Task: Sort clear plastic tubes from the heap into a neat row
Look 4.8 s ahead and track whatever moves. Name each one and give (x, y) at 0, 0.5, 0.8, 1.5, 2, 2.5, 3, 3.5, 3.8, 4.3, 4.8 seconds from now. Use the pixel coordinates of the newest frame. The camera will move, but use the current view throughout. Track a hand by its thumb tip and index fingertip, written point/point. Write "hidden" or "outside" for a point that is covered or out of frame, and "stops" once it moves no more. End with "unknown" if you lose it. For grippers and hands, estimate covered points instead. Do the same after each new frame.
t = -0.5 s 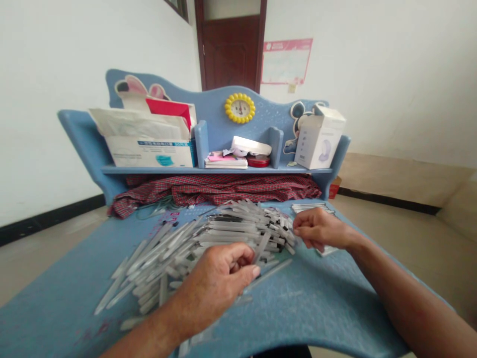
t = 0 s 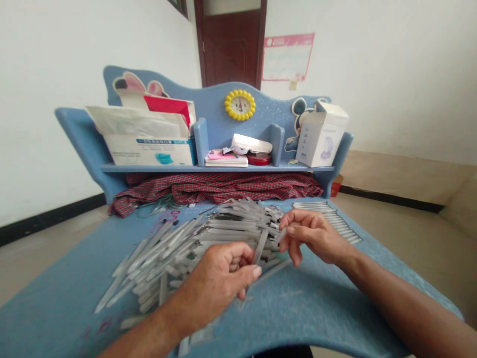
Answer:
clear plastic pen tube: (259, 253) (233, 234) (235, 238) (234, 237) (237, 239) (243, 250) (256, 284) (259, 285) (259, 288) (257, 297) (262, 287)
clear pen cap: (281, 237) (274, 272) (264, 330) (268, 305) stops
small black pen plug: hidden hidden hidden hidden hidden (281, 246) (282, 236) (275, 249) (274, 252) (275, 255) hidden
left hand: (262, 270)/(259, 278) (243, 237)/(242, 238) (246, 239)/(242, 239) (246, 240)/(243, 240) (246, 234)/(247, 242) (252, 246)/(252, 260) (265, 289)/(252, 308) (266, 291)/(253, 310) (266, 292)/(257, 312) (270, 299)/(260, 317) (264, 303)/(247, 319)
right hand: (286, 233)/(282, 232) (282, 257)/(280, 259) (271, 285)/(268, 283) (277, 304)/(280, 308) (291, 246)/(290, 252) (284, 246)/(284, 252) (286, 235)/(279, 236) (279, 249)/(271, 249) (277, 251)/(270, 252) (278, 258)/(272, 258) (277, 271)/(283, 273)

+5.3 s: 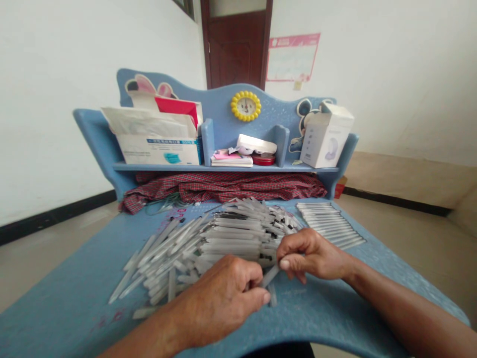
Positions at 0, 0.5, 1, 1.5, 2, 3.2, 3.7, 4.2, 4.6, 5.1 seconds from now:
clear plastic pen tube: (265, 282) (266, 281) (267, 283) (266, 284) (266, 288) (244, 241) (244, 244) (247, 245) stops
clear pen cap: (273, 296) (273, 296) (273, 296) (273, 296) (273, 296) (266, 278) (269, 272) (268, 263) (268, 260) (269, 259)
left hand: (266, 297)/(250, 312) (268, 297)/(251, 310) (267, 299)/(252, 310) (265, 302)/(251, 309) (267, 303)/(258, 314) (255, 238)/(250, 243) (253, 236)/(249, 239) (252, 239)/(249, 244) (252, 241)/(250, 245) (256, 243)/(251, 245)
right hand: (280, 267)/(284, 271) (279, 261)/(289, 273) (279, 262)/(291, 277) (279, 272)/(286, 275) (276, 261)/(294, 275) (274, 290)/(283, 286) (273, 285)/(285, 280) (268, 276)/(276, 269) (269, 269)/(275, 272) (271, 268)/(277, 273)

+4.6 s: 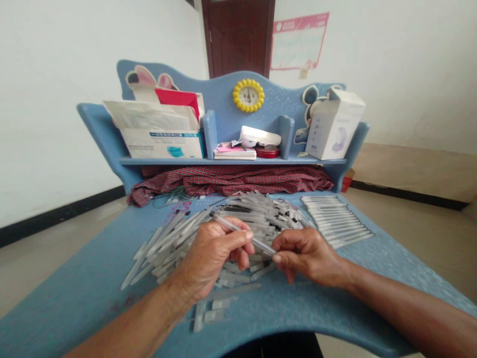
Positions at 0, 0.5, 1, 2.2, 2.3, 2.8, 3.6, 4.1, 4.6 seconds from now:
clear plastic pen tube: (249, 238) (251, 240) (258, 245) (326, 199) (325, 199) (323, 198) hidden hidden hidden
clear pen cap: (271, 252) (271, 252) (281, 273) hidden hidden hidden hidden hidden hidden
left hand: (255, 233)/(252, 237) (259, 235)/(254, 237) (260, 222)/(251, 247) (277, 261)/(275, 278) (278, 263)/(275, 279) (278, 264)/(274, 280) (254, 231)/(254, 241) (246, 227)/(246, 237) (250, 228)/(252, 232)
right hand: (271, 260)/(278, 264) (274, 260)/(280, 264) (282, 254)/(267, 247) (328, 206)/(323, 208) (327, 206)/(322, 208) (327, 206)/(320, 207) (283, 223)/(285, 224) (270, 231)/(273, 232) (272, 231)/(272, 235)

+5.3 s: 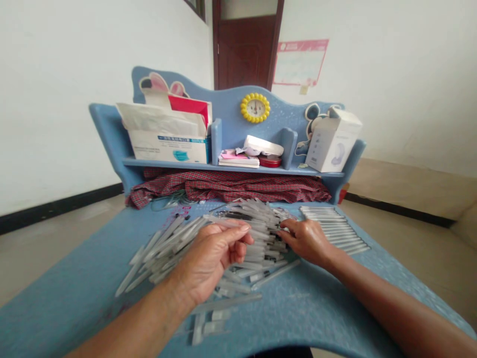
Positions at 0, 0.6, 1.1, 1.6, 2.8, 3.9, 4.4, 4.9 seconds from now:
clear plastic pen tube: (237, 227) (222, 218) (219, 216) (216, 214) (231, 221) (242, 227) (240, 227) (243, 229)
thin black pen refill: (274, 228) (272, 222) (282, 218) (284, 215) (276, 228) hidden hidden hidden
small black pen plug: hidden hidden hidden hidden hidden (297, 236) (294, 238) (288, 241)
left hand: (252, 230)/(252, 232) (237, 222)/(240, 222) (231, 217)/(234, 219) (226, 214)/(228, 217) (238, 219)/(240, 220) (250, 228)/(254, 228) (251, 230)/(254, 230) (253, 232)/(255, 232)
right hand: (280, 231)/(282, 234) (299, 221)/(303, 226) (311, 217)/(316, 225) (315, 214)/(320, 223) (296, 231)/(299, 236) (300, 240)/(290, 240) (300, 240)/(295, 240) (289, 249)/(290, 244)

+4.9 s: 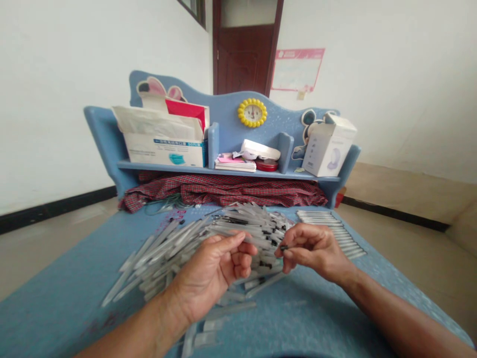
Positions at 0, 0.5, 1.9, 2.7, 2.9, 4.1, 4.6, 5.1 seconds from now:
clear plastic pen tube: (238, 236) (239, 239) (243, 242) (242, 241) (243, 242) (243, 246) (259, 269) (265, 278)
small black pen plug: (283, 248) (279, 251) (275, 248) (275, 249) (275, 250) hidden (279, 313) hidden
left hand: (249, 239)/(251, 239) (253, 241)/(253, 243) (254, 243)/(253, 245) (254, 242)/(253, 244) (254, 241)/(254, 245) (259, 250)/(259, 248) (266, 259)/(262, 280) (286, 296)/(268, 323)
right hand: (284, 256)/(286, 250) (276, 261)/(280, 254) (277, 258)/(275, 255) (275, 258)/(275, 262) (275, 256)/(276, 266) (274, 261)/(281, 274) (285, 256)/(271, 240) (271, 283)/(273, 280)

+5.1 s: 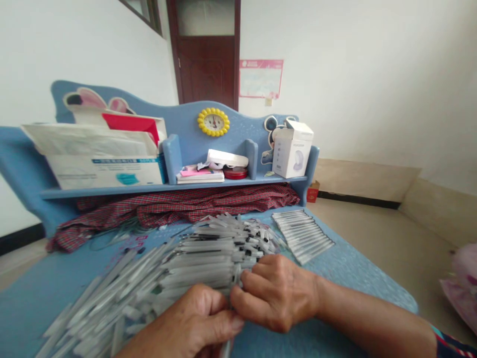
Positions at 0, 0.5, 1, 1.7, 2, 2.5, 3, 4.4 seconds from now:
clear plastic pen tube: (233, 303) (293, 215) (294, 218) (293, 210) (286, 207) (281, 215) (274, 223) (282, 225)
left hand: (254, 318)/(235, 357) (247, 311)/(237, 347) (248, 320)/(235, 351) (247, 323)/(236, 350) (246, 319)/(236, 346) (227, 288)/(226, 300) (226, 301)/(226, 310) (233, 312)/(231, 326)
right hand: (239, 308)/(243, 302) (305, 218)/(303, 221) (304, 226)/(305, 221) (300, 216)/(300, 219) (280, 220)/(285, 224) (278, 234)/(277, 230) (277, 243)/(269, 215) (279, 229)/(282, 229)

